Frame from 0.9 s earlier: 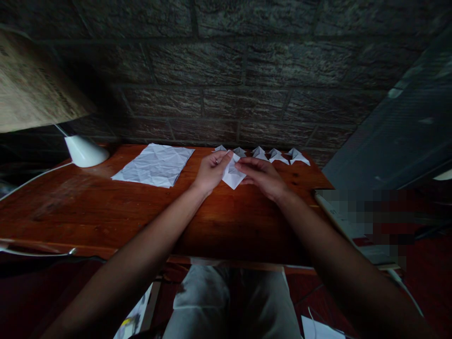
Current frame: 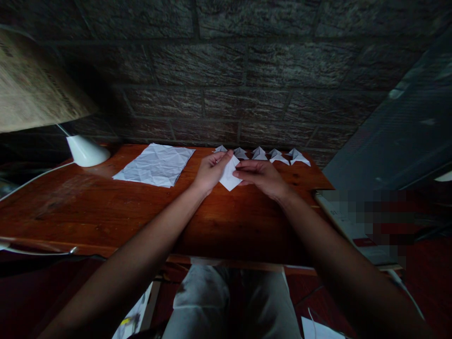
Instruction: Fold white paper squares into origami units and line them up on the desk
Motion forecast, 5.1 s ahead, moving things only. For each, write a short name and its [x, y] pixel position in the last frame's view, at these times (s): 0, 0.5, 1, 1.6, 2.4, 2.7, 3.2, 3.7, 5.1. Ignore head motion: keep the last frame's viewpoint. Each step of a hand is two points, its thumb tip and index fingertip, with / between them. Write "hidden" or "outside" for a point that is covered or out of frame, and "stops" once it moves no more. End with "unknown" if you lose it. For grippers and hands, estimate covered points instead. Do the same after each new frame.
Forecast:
left hand: [236, 150]/[234, 163] [239, 156]/[238, 162] [234, 152]/[232, 156] [229, 148]/[228, 152] [234, 152]/[232, 154] [234, 152]/[233, 154] [234, 151]/[235, 154] [239, 158]/[236, 156] [240, 166]/[236, 160]
right hand: [235, 175]/[234, 167] [234, 174]/[232, 167] [230, 177]/[230, 161] [235, 165]/[234, 160] [234, 164]/[235, 168] [235, 166]/[237, 169] [235, 165]/[239, 169] [237, 163]/[240, 167] [240, 173]/[240, 171]

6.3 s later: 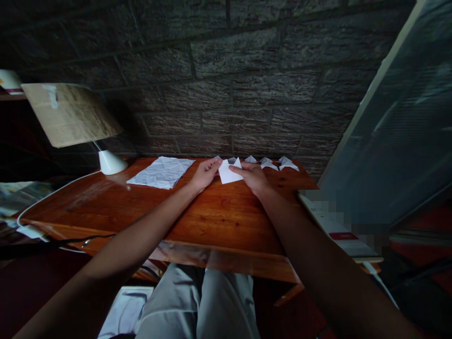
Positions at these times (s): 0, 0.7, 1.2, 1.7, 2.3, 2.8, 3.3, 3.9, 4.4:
white folded origami paper: [230, 171] [225, 168] [225, 173] [223, 172] [222, 174] [219, 176] [218, 180] [226, 168] [228, 168]
left hand: [226, 160]/[227, 165] [220, 159]/[220, 162] [223, 168]/[221, 167] [221, 165]/[221, 165] [222, 173]/[223, 168] [221, 167]/[222, 165] [223, 168]/[220, 173] [220, 166]/[221, 163] [220, 163]/[223, 162]
right hand: [230, 166]/[230, 167] [226, 164]/[225, 165] [229, 162]/[227, 170] [228, 158]/[227, 171] [221, 174]/[222, 170] [217, 173]/[223, 164] [217, 176]/[218, 165] [227, 164]/[226, 162] [227, 165]/[227, 163]

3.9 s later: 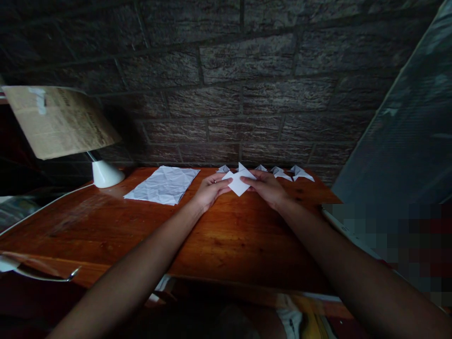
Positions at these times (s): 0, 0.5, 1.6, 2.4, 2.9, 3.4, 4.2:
right hand: [240, 176]/[238, 174] [241, 178]/[239, 175] [247, 168]/[244, 177] [248, 168]/[245, 179] [246, 176]/[244, 180] [241, 180]/[241, 185] [243, 176]/[240, 182]

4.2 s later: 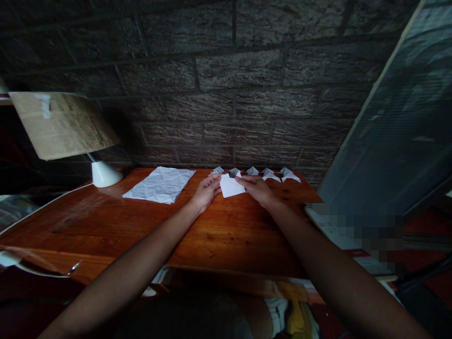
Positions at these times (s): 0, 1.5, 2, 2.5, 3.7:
white folded origami paper: [231, 186] [229, 175] stops
left hand: [224, 176]/[225, 176] [222, 178]/[220, 175] [228, 183]/[228, 179] [227, 181]/[225, 176] [236, 186]/[234, 182]
right hand: [234, 178]/[232, 182] [229, 190]/[223, 177] [233, 174]/[233, 179] [230, 181]/[230, 184] [234, 172]/[234, 175]

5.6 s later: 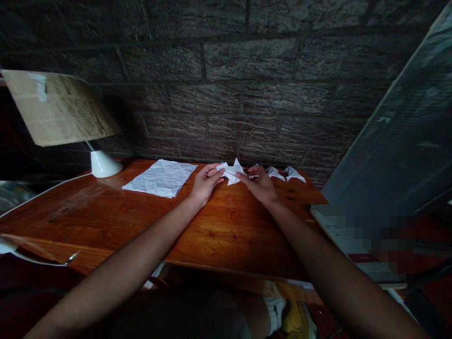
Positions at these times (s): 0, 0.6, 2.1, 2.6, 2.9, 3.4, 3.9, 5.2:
white folded origami paper: [232, 172] [237, 185] [232, 187] stops
left hand: [226, 170]/[221, 166] [233, 177]/[229, 172] [232, 176]/[234, 174] [232, 175]/[233, 174] [231, 174]/[232, 175] [231, 173]/[231, 174] [231, 175]/[232, 176] [235, 179]/[234, 175]

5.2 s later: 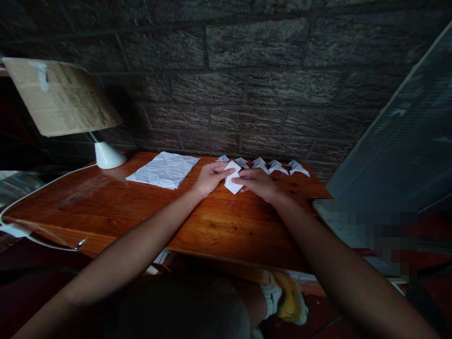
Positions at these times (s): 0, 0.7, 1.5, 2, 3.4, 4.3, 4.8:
left hand: [237, 171]/[236, 167] [235, 173]/[236, 166] [236, 174]/[233, 170] [237, 171]/[235, 169] [236, 168]/[232, 161] [235, 168]/[232, 159] [236, 166]/[234, 164]
right hand: [232, 180]/[230, 180] [234, 178]/[232, 177] [235, 174]/[235, 174] [236, 170]/[235, 171] [236, 171]/[235, 174] [234, 174]/[233, 176] [233, 175]/[233, 179]

